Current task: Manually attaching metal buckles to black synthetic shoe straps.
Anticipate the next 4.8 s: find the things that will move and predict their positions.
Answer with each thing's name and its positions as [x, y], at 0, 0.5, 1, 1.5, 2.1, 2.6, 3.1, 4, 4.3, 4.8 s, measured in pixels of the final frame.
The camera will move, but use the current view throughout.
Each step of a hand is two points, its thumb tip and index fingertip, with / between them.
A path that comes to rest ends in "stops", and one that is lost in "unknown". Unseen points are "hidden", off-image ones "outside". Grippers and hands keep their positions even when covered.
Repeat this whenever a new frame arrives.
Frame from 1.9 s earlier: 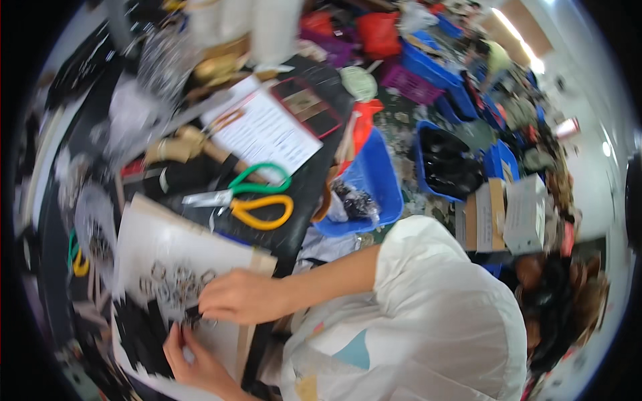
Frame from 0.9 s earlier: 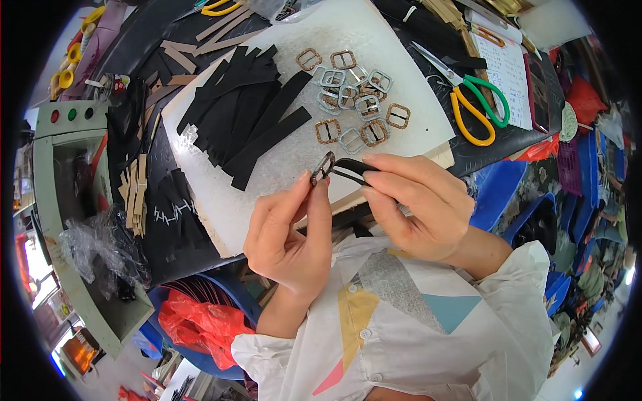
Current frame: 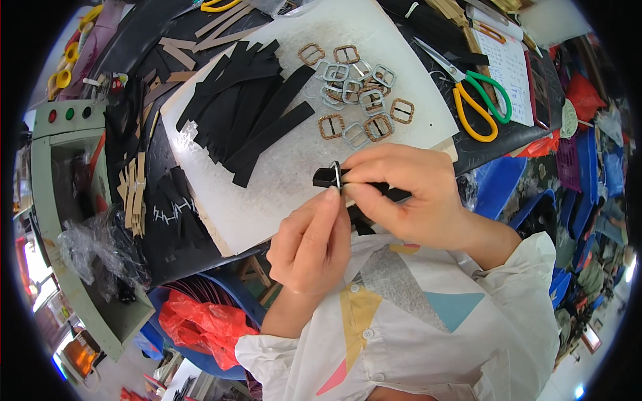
black synthetic strap: [353, 180] [353, 201] [346, 203] [326, 195] [321, 180] [175, 215] [182, 196] stops
metal buckle: [337, 177] [340, 207] [328, 205] [335, 190] [316, 194] [173, 213] [183, 206] stops
black synthetic strap: [273, 135] [273, 135] [273, 135] [273, 135] [273, 135] [257, 150] [303, 200] [347, 151] [343, 165] [342, 177]
metal buckle: [331, 126] [331, 126] [331, 126] [331, 126] [331, 126] [331, 126] [331, 126] [327, 150] [328, 163] [329, 180]
left hand: [335, 200]/[330, 189] [327, 219]/[319, 196] [314, 212]/[310, 197] [241, 212]/[261, 193] [289, 215]/[284, 196] [179, 216]/[169, 213] [287, 193]/[270, 168] [322, 168]/[311, 148] [322, 184]/[318, 169] [316, 190]/[297, 167]
right hand: [360, 189]/[354, 179] [360, 210]/[352, 204] [344, 219]/[335, 186] [339, 221]/[320, 179] [317, 185]/[308, 174] [273, 150]/[261, 148] [329, 218]/[313, 211] [367, 168]/[367, 155] [364, 177]/[362, 169] [357, 190]/[352, 175]

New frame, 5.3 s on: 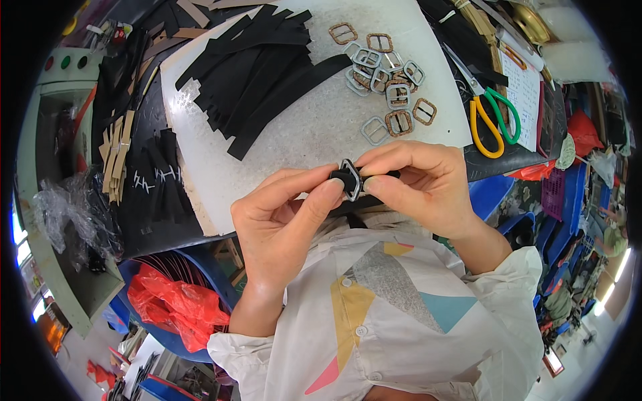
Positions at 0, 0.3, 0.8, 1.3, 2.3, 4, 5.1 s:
black synthetic strap: [363, 180] [335, 181] [346, 168] [196, 154] [166, 163] stops
metal buckle: [350, 179] [343, 186] [330, 184] [192, 175] [167, 177] stops
black synthetic strap: [283, 96] [283, 96] [283, 96] [283, 96] [363, 196] [377, 189] [330, 175]
metal buckle: [375, 129] [375, 129] [375, 129] [375, 129] [375, 129] [360, 187] [365, 174]
left hand: [333, 189]/[331, 166] [321, 185]/[319, 164] [302, 189]/[311, 167] [189, 185]/[180, 175] [352, 191]/[352, 170] [346, 196]/[343, 169] [279, 184]/[282, 173]
right hand: [373, 187]/[363, 172] [348, 197]/[344, 165] [340, 203]/[320, 152] [300, 123]/[293, 107] [373, 213]/[370, 197] [382, 197]/[375, 185] [357, 191]/[361, 152]

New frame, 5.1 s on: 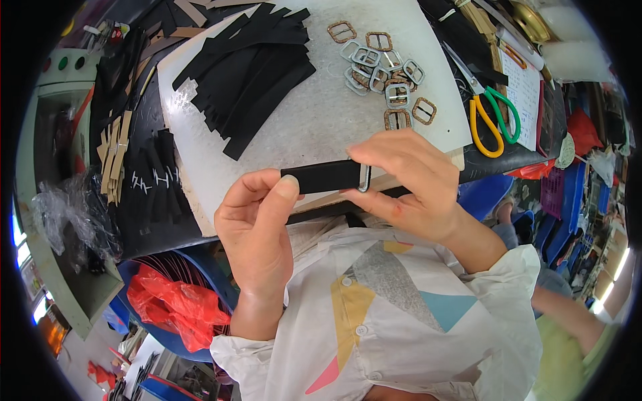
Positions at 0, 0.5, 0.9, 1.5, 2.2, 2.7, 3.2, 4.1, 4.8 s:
black synthetic strap: [328, 176] [357, 171] [182, 155] [168, 165] stops
metal buckle: [363, 175] [334, 185] [176, 176] [169, 176] stops
black synthetic strap: hidden hidden hidden [315, 190] [422, 135] [373, 138] [363, 158] [351, 159] [347, 174]
metal buckle: hidden hidden hidden hidden [359, 74] [339, 123] [340, 142] [334, 153] [333, 174]
left hand: [276, 186]/[279, 175] [323, 192]/[320, 174] [171, 184]/[163, 177] [269, 157]/[260, 124] [367, 98]/[377, 68] [329, 145]/[320, 118] [334, 167]/[324, 146] [324, 176]/[323, 162] [322, 186]/[319, 160]
right hand: [355, 191]/[359, 152] [353, 191]/[341, 158] [287, 102]/[264, 89] [345, 221]/[331, 218] [426, 152]/[429, 136] [384, 159]/[388, 143] [379, 173]/[376, 157] [362, 173]/[358, 160] [362, 185]/[355, 172]

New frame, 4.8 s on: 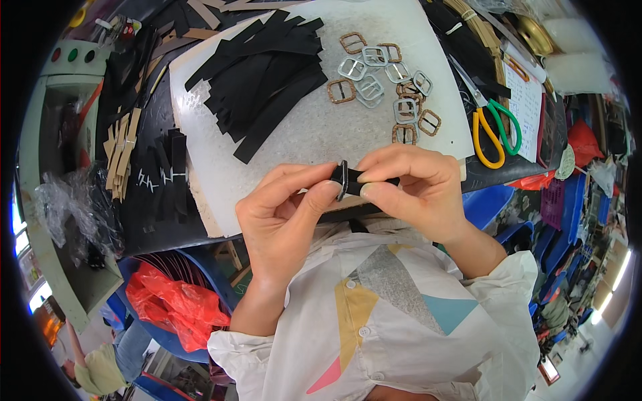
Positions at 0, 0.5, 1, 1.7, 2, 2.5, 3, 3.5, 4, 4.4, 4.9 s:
black synthetic strap: [356, 180] [356, 187] [323, 182] [362, 168] [360, 167] [199, 157] [180, 163] stops
metal buckle: [342, 180] [341, 191] [359, 180] [340, 185] [343, 182] [194, 179] [180, 176] stops
black synthetic strap: hidden hidden hidden hidden hidden hidden [252, 74] [306, 177] [346, 186] [399, 147] [396, 135]
left hand: [332, 191]/[330, 166] [330, 194]/[330, 179] [282, 192]/[280, 174] [322, 198]/[319, 177] [325, 196]/[322, 176] [189, 194]/[181, 185] [168, 194]/[157, 190] [282, 197]/[273, 183] [309, 170]/[307, 151] [345, 108]/[344, 100] [345, 101]/[337, 81]
right hand: [370, 192]/[364, 180] [366, 201]/[360, 183] [353, 197]/[352, 160] [357, 182]/[346, 164] [354, 174]/[350, 172] [308, 147]/[303, 133] [277, 80]/[260, 74] [315, 190]/[300, 164] [367, 229]/[363, 213] [406, 167]/[406, 149] [403, 154]/[407, 138]

